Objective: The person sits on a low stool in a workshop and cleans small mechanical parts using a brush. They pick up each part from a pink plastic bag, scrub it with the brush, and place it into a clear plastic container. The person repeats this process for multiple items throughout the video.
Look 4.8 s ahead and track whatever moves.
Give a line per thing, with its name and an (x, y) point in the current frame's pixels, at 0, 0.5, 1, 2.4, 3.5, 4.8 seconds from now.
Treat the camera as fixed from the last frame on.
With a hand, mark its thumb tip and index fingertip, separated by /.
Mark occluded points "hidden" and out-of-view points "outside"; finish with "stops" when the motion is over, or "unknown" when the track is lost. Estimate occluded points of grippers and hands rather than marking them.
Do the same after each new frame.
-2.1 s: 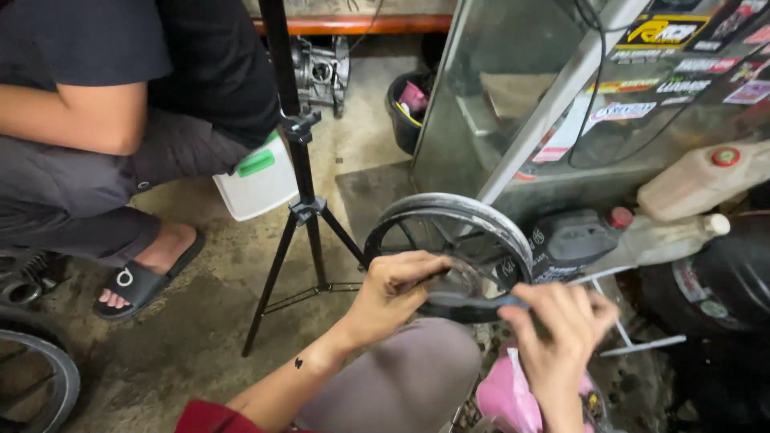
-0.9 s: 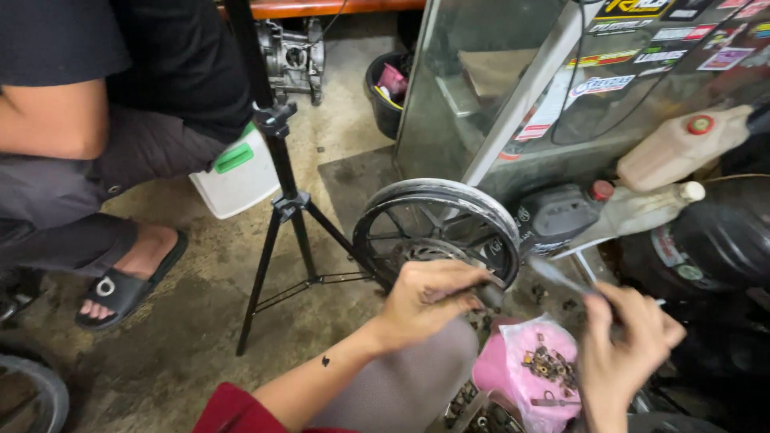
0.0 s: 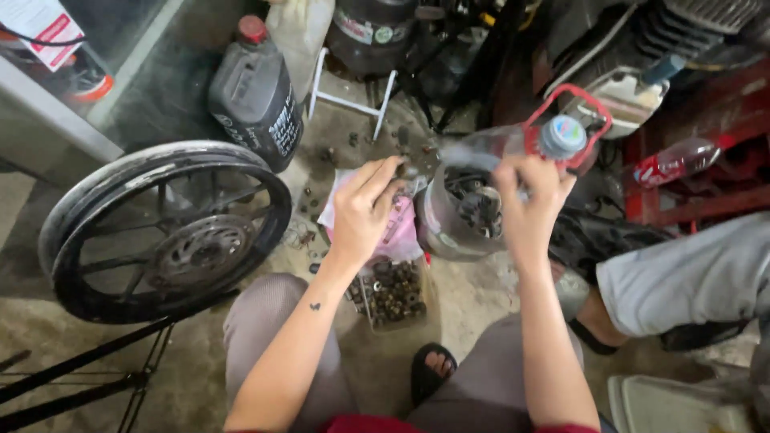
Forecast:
blue-grey toothbrush: (496, 165) (462, 149) (466, 147) (494, 152) (481, 178) (469, 173)
small dark metal nut: (408, 172) (429, 176) (432, 174) hidden hidden hidden
left hand: (401, 180)/(401, 159) (424, 183)/(429, 166) (434, 191)/(434, 161) (411, 234)/(418, 232) (423, 189)/(382, 138) (425, 192)/(414, 173)
right hand: (497, 164)/(498, 172) (439, 173)/(439, 176) (441, 169)/(440, 175) (502, 152)/(503, 161) (483, 174)/(490, 170) (476, 166)/(478, 172)

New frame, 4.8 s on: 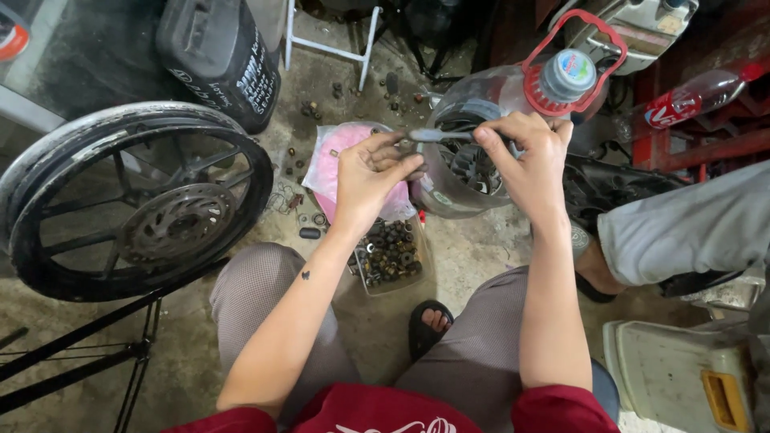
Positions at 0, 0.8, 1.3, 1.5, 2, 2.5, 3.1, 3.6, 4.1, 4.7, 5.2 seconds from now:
blue-grey toothbrush: (467, 136) (466, 135) (472, 128) (454, 142) (498, 101) (465, 115) (459, 114) (461, 117) (473, 109) (463, 112) (463, 109)
small round metal nut: (407, 147) (400, 145) (399, 140) (398, 148) (394, 194) hidden hidden hidden hidden hidden hidden
dark metal cap nut: hidden hidden hidden hidden hidden hidden hidden hidden (416, 123) (394, 134) (403, 109)
left hand: (418, 159)/(405, 137) (416, 156)/(402, 137) (387, 137)/(395, 131) (393, 143)/(402, 140) (394, 202)/(401, 205) (335, 141)/(337, 137) (333, 148)/(334, 145) (338, 138)/(339, 137) (405, 115)/(416, 114) (395, 117)/(407, 120) (403, 104)/(407, 110)
right hand: (475, 127)/(477, 134) (465, 129)/(474, 128) (479, 122)/(485, 128) (460, 134)/(464, 136) (509, 102)/(514, 108) (474, 114)/(485, 118) (472, 111)/(482, 116) (472, 113)/(482, 120) (487, 107)/(491, 121) (477, 106)/(476, 122) (481, 103)/(476, 121)

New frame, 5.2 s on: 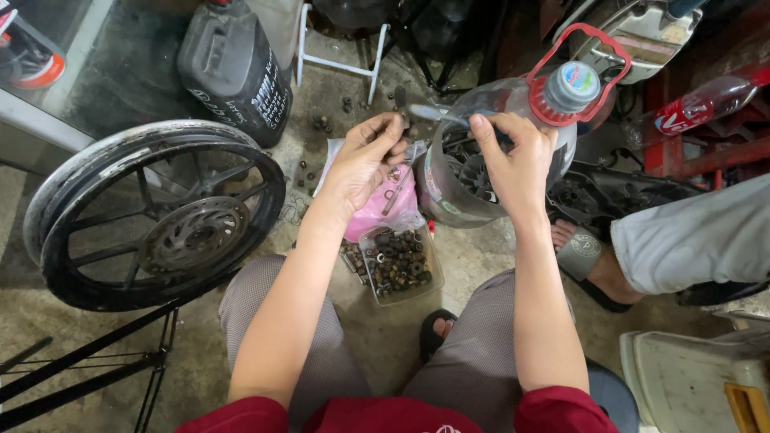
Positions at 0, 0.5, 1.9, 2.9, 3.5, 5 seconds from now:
blue-grey toothbrush: (460, 120) (457, 127) (464, 122) (490, 99) (445, 140) (491, 102)
small dark metal nut: hidden hidden hidden hidden (403, 150) (411, 189)
left hand: (401, 117)/(406, 122) (405, 122)/(412, 116) (396, 116)/(398, 116) (406, 164)/(426, 139) (396, 151)/(355, 69) (411, 207)/(414, 196)
right hand: (476, 115)/(473, 132) (465, 125)/(473, 129) (472, 121)/(483, 124) (504, 101)/(505, 112) (454, 140)/(468, 132) (508, 105)/(510, 117)

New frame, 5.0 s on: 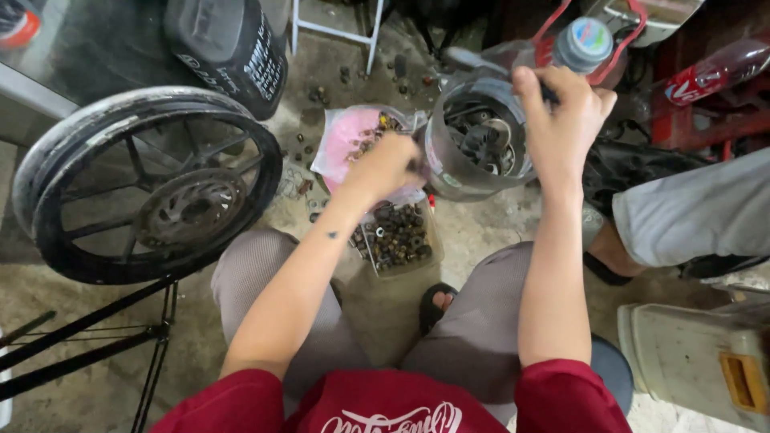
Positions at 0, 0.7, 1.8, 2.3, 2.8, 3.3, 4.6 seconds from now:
blue-grey toothbrush: (500, 69) (492, 80) (496, 86) (496, 85) (471, 94) (474, 86) (460, 98)
small brass-colored ring nut: hidden hidden hidden (421, 76) (412, 78) (403, 85) (426, 103)
left hand: (414, 184)/(417, 172) (367, 151)/(366, 141) (387, 142)/(387, 143) (419, 77)/(419, 79) (407, 81)/(418, 74) (388, 74)/(390, 95) (431, 106)/(427, 120)
right hand: (519, 72)/(521, 86) (504, 80)/(507, 92) (509, 85)/(513, 98) (514, 83)/(512, 112) (491, 93)/(475, 122) (494, 87)/(490, 105) (425, 128)/(442, 102)

